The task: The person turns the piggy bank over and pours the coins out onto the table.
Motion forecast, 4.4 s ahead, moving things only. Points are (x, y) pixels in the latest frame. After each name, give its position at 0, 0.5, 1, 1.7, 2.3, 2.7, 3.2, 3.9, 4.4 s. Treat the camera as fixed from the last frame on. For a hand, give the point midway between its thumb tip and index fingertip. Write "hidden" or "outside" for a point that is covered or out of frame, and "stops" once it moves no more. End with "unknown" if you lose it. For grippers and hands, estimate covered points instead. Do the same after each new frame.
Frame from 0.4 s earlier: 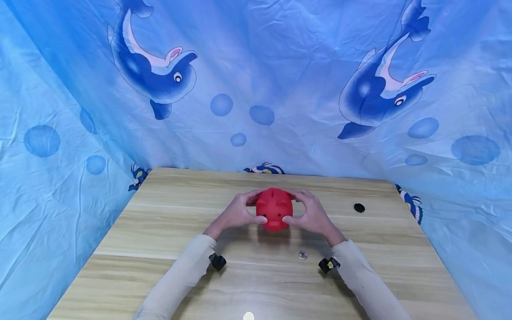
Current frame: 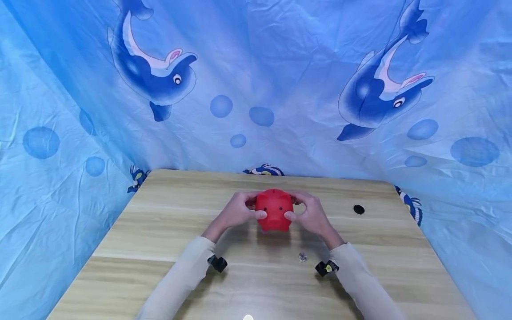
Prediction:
red piggy bank: (274, 211) (274, 208) (271, 209) (270, 210) (270, 210) (275, 209) (291, 206) (305, 214) (305, 217)
right hand: (279, 202) (279, 199) (276, 204) (275, 210) (274, 213) (279, 211) (296, 207) (311, 215) (311, 217)

